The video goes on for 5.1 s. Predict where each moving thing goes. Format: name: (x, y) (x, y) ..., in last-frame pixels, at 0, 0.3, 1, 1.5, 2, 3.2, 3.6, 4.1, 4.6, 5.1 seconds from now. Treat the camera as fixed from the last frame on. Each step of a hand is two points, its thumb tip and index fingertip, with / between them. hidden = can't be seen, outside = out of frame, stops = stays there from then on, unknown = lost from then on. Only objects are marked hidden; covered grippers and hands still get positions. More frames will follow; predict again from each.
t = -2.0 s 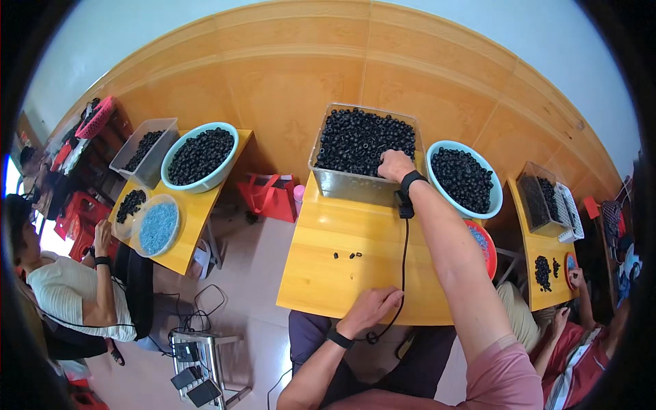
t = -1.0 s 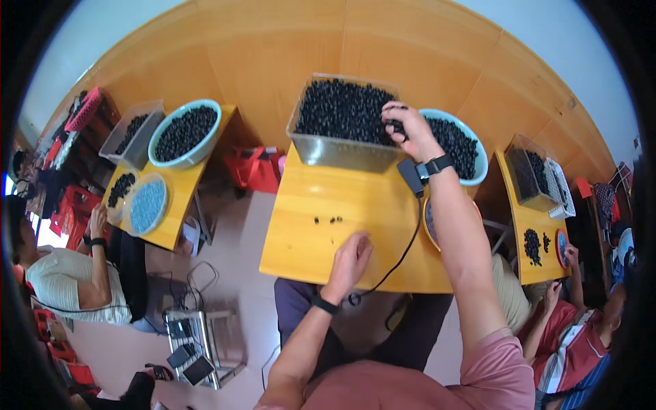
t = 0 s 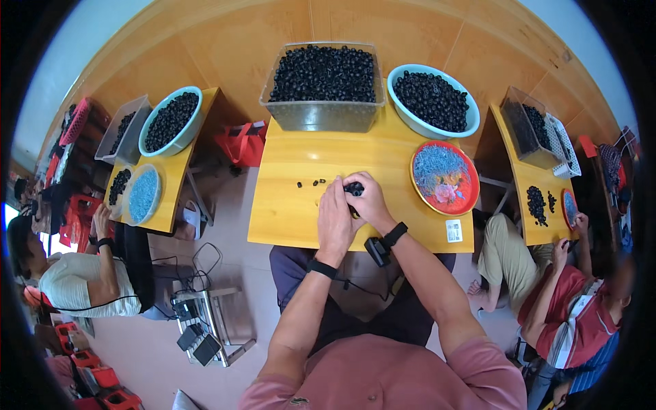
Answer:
handful of small black plastic wheels: (354, 191) (353, 196) (355, 199) (355, 196) (346, 194) (326, 188) (337, 191) stops
small black plastic wheel: hidden hidden hidden hidden hidden hidden hidden (357, 195) (363, 202) (355, 216)
left hand: (360, 216)/(336, 177) (359, 215)/(336, 178) (366, 214)/(342, 178) (364, 215)/(341, 179) (350, 208)/(330, 177) (347, 209)/(328, 181) (328, 227)/(319, 217) (343, 219)/(332, 222) (354, 219)/(347, 212) (353, 222)/(351, 212)
right hand: (343, 192)/(345, 182) (343, 195)/(344, 186) (363, 172)/(351, 173) (364, 173)/(357, 171) (355, 176)/(351, 173) (332, 173)/(331, 167) (371, 189)/(373, 179) (361, 202)/(358, 191) (365, 208)/(363, 199) (363, 220)/(360, 212)

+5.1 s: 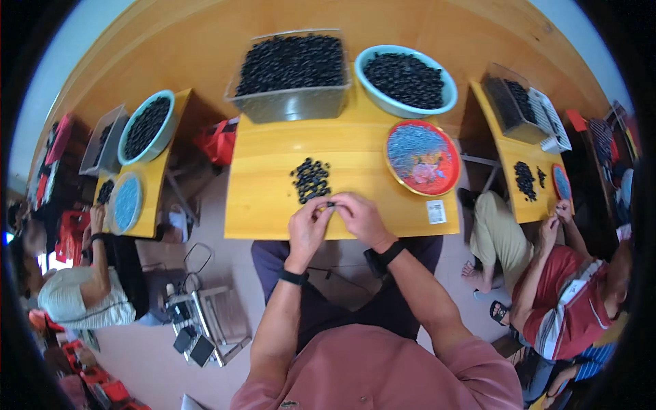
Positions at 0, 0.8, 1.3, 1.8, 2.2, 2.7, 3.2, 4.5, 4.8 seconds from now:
right hand: (339, 207)/(334, 199) (420, 175)/(419, 173) (419, 176)/(422, 176) (351, 210)/(350, 208) (337, 214)/(337, 209) (340, 211)/(343, 207) (342, 211)/(342, 205) stops

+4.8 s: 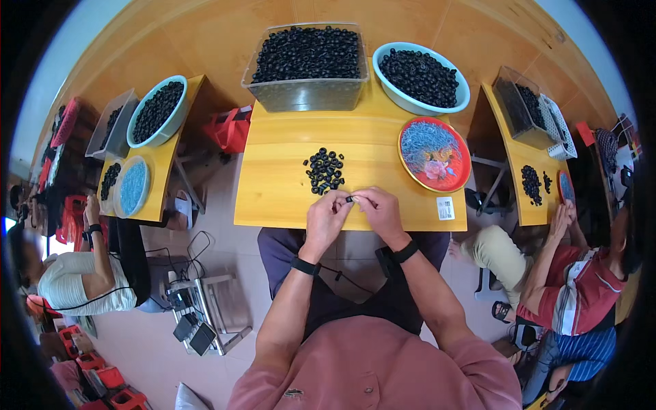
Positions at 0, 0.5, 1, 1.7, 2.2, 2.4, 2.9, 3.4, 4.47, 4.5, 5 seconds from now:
right hand: (356, 198)/(356, 196) (352, 197)/(354, 196) (349, 179)/(352, 174) (359, 190)/(355, 183) (356, 195)/(354, 190) (359, 196)/(356, 191) (356, 199)/(354, 194) (357, 195)/(354, 192) (354, 198)/(350, 191) (354, 197)/(351, 190) (349, 198)/(353, 196)

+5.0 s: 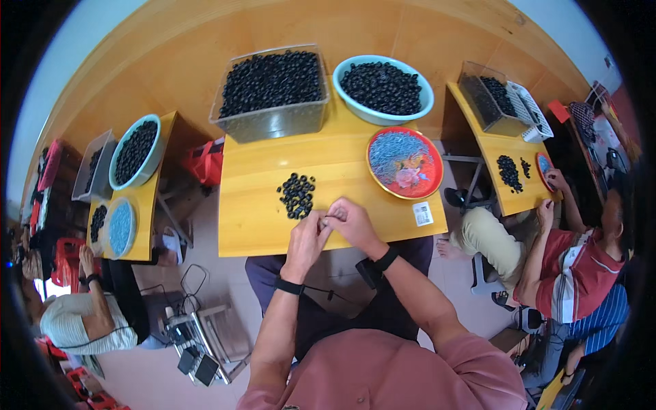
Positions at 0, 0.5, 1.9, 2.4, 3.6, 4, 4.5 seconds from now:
left hand: (330, 225)/(325, 215) (327, 226)/(323, 218) (285, 210)/(293, 219) (283, 210)/(293, 216) (320, 217)/(316, 212) stops
right hand: (326, 218)/(330, 215) (323, 219)/(329, 219) (358, 157)/(356, 151) (319, 206)/(312, 202) (331, 223)/(326, 215) (402, 176)/(397, 174) (398, 179)/(395, 177)

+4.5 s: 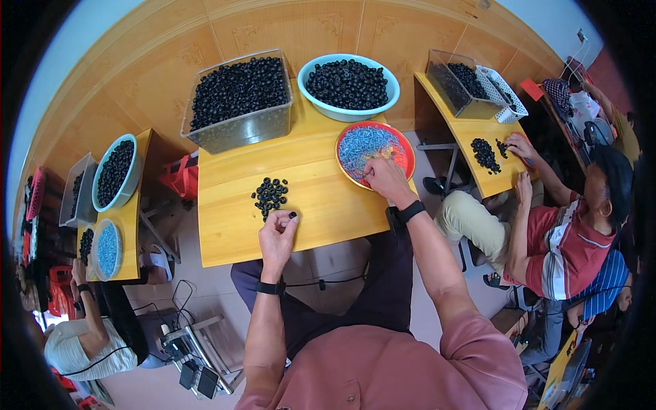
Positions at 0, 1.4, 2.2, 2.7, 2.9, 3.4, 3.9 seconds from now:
right hand: (372, 173)/(369, 172) (311, 218)/(309, 212) (299, 220)/(301, 213) (303, 212)/(305, 208) stops

